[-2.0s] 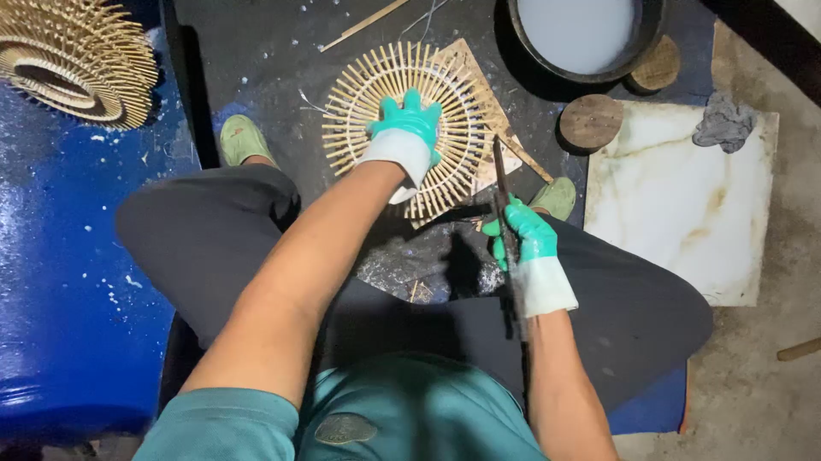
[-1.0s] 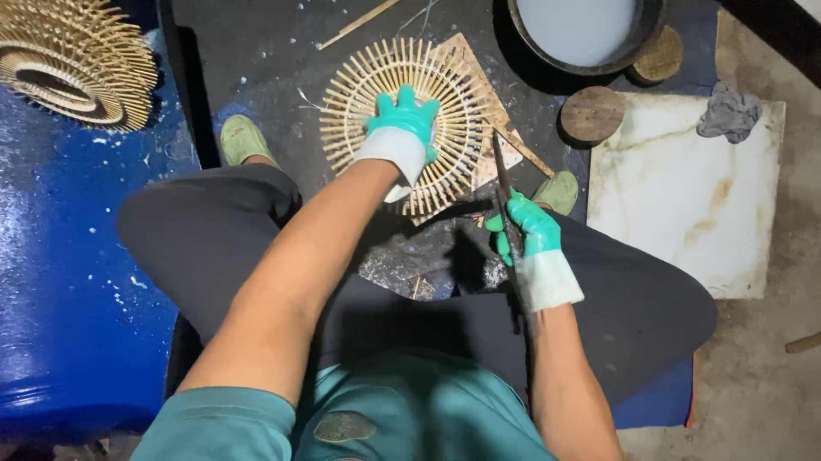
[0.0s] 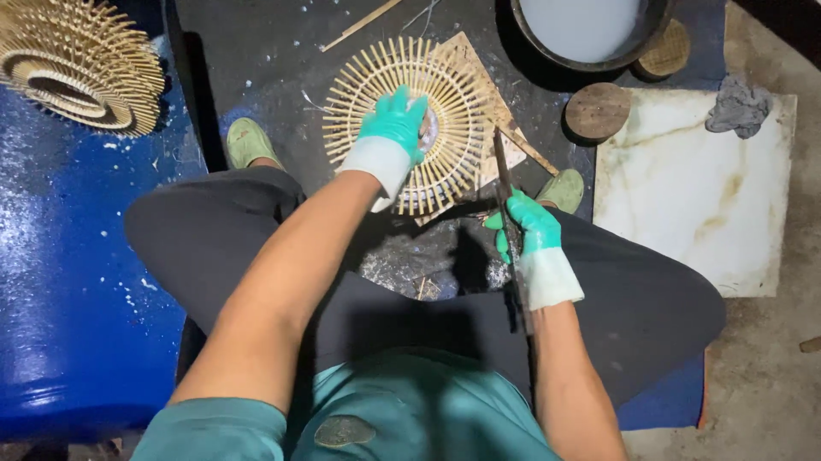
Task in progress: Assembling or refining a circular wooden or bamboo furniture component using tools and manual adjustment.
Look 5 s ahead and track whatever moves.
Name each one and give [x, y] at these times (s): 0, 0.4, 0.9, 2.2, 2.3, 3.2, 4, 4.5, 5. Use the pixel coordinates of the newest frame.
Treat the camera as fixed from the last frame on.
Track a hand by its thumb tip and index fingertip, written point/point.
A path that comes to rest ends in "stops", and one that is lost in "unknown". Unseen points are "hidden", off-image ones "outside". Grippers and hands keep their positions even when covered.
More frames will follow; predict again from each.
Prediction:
left hand: [418, 151]/[425, 100] [419, 150]/[412, 91] [424, 148]/[407, 100] [423, 149]/[425, 94] [421, 151]/[425, 97] [413, 136]/[409, 95] [413, 134]/[412, 92] [422, 140]/[430, 101] [425, 146]/[411, 97]
right hand: [516, 201]/[504, 193] [514, 200]/[503, 191] [510, 218]/[499, 206] [508, 204]/[501, 193] [517, 203]/[508, 191] [514, 202]/[505, 192] [517, 202]/[506, 192] [523, 198]/[512, 196] [516, 201]/[508, 191]

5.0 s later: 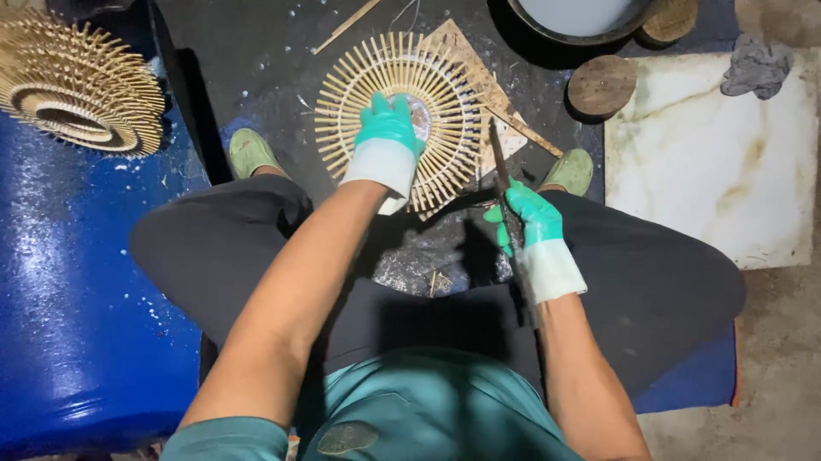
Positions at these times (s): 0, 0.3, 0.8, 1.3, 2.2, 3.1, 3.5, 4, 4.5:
spoked bamboo ring: [402, 122] [402, 123] [398, 119] [401, 121] [398, 123] [430, 119] [444, 111] [430, 101] [331, 88]
long dark metal bar: [513, 225] [515, 222] [507, 235] [505, 232] [511, 229] [622, 7] outside [637, 17] [490, 169]
round glue-stained rotating mold: [408, 122] [408, 123] [405, 120] [403, 121] [412, 123] [395, 137] stops
left hand: [417, 145]/[399, 97] [415, 147]/[405, 100] [419, 145]/[396, 97] [420, 142]/[391, 96] [410, 139]/[429, 115] [335, 161]/[333, 147] [347, 152]/[345, 140] [328, 149]/[327, 133] [281, 160]/[275, 143]
right hand: [514, 194]/[505, 184] [521, 190]/[509, 182] [507, 203]/[495, 193] [514, 203]/[503, 193] [517, 192]/[508, 182] [498, 45]/[536, 2] [466, 61]/[488, 41] [539, 24]/outside [486, 155]/[504, 147]

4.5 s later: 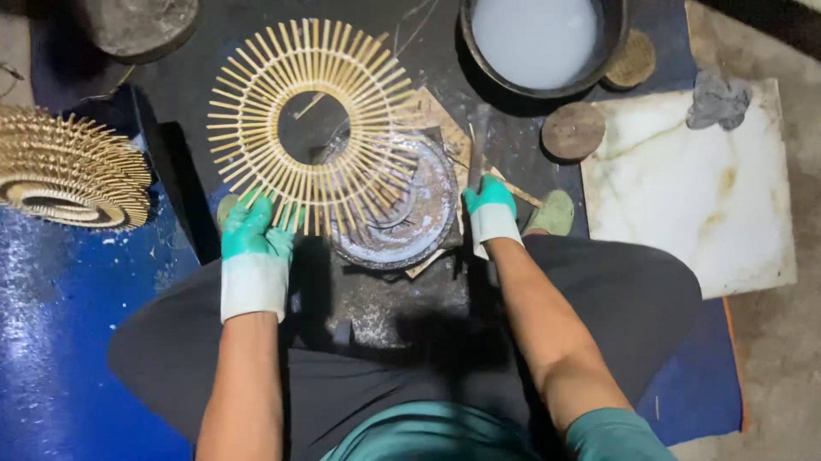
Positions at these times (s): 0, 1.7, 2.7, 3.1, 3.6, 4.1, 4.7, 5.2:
spoked bamboo ring: [313, 128] [658, 230] stops
spoked bamboo ring: hidden hidden [57, 242] [56, 239] [46, 252] outside [411, 184] [396, 165]
right hand: [467, 190]/[485, 181] [601, 287]/[611, 286] [501, 142]/[507, 131] [503, 134]/[504, 126] [480, 118]/[475, 113] [463, 126]/[447, 121] [546, 142]/[504, 151] [480, 177]/[481, 178]

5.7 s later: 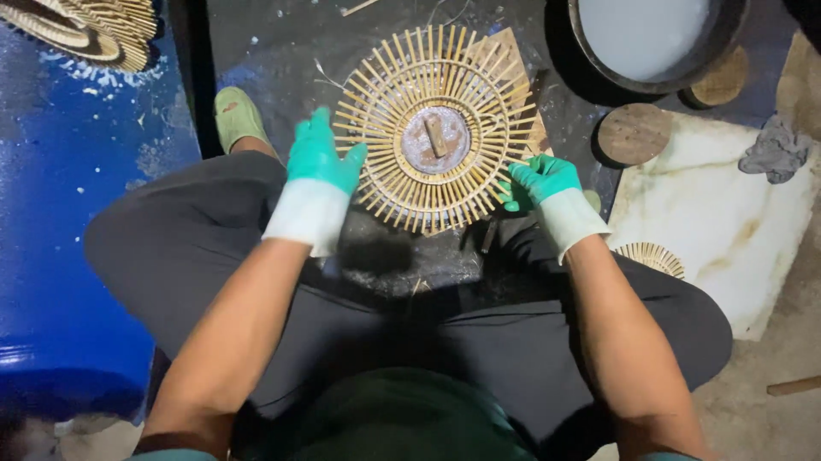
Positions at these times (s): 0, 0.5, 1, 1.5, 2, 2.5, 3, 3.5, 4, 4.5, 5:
spoked bamboo ring: [435, 132] [435, 131] [435, 131] [438, 131] [436, 142] [429, 149] [429, 154] [426, 164] [444, 158] [442, 170] [441, 178]
round glue-stained rotating mold: [435, 140] [435, 140] [435, 140] [435, 140] [435, 140] [425, 154] [431, 162] [430, 174] [445, 170] [445, 170] [445, 182]
left hand: [368, 154]/[344, 114] [446, 148]/[449, 123] [441, 160]/[441, 113] [450, 155]/[449, 126] [456, 148]/[447, 128] [390, 139]/[391, 116] [382, 160]/[377, 134] [382, 168]/[385, 155] [355, 122]/[348, 105] [437, 184]/[428, 136] [439, 189]/[427, 141]
right hand: [514, 168]/[517, 177] [510, 169]/[513, 179] [505, 165]/[515, 175] [498, 162]/[511, 154] [496, 165]/[511, 158] [617, 104]/[619, 112] [488, 133]/[502, 169] [520, 97]/[524, 135] [594, 98]/[591, 132] [464, 141]/[487, 159] [467, 138]/[485, 154]

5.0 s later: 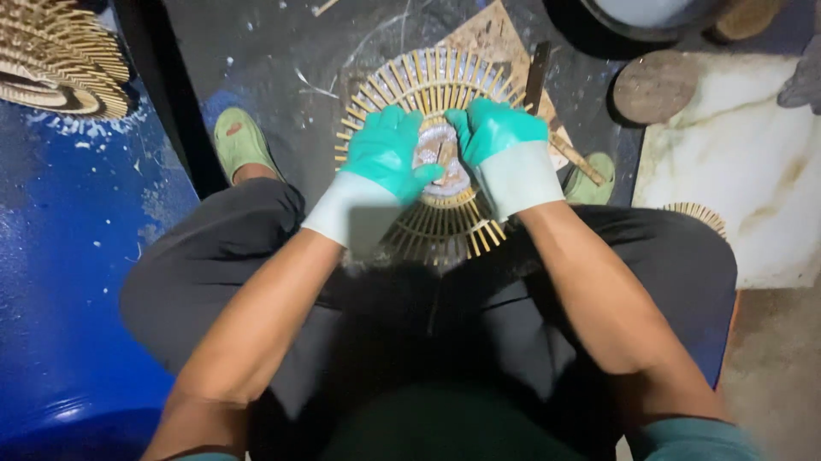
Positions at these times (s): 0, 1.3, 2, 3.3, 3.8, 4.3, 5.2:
long dark metal bar: [525, 137] [525, 137] [525, 137] [499, 130] [627, 137] [542, 279] [536, 263]
spoked bamboo ring: [435, 154] [446, 152] [447, 136] [412, 120] [421, 112] [430, 113] [437, 113]
round glue-stained rotating mold: [437, 160] [451, 157] [452, 142] [423, 125] [435, 118] [446, 122] [453, 120]
left hand: [433, 167]/[414, 115] [400, 147]/[412, 118] [415, 153]/[416, 103] [426, 146]/[421, 94] [433, 135]/[440, 97] [447, 152]/[447, 103] [451, 156]/[452, 108]
right hand: [454, 109]/[477, 123] [500, 85]/[516, 112] [482, 89]/[508, 110] [496, 143]/[509, 138] [652, 130]/[630, 126] [566, 264]/[561, 227] [564, 244]/[549, 222]

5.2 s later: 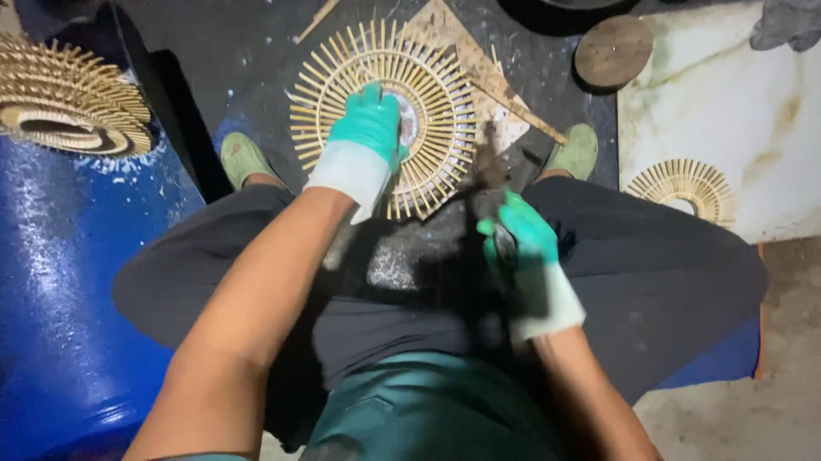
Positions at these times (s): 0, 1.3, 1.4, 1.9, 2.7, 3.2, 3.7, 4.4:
spoked bamboo ring: [384, 120] [384, 127] [383, 121] [387, 119] [389, 121] [400, 132] stops
left hand: [399, 155]/[389, 112] [410, 149]/[385, 105] [411, 151]/[386, 107] [413, 147]/[393, 104] [413, 139]/[406, 101] [414, 152]/[411, 108] [417, 154]/[404, 108] [420, 161]/[408, 115]

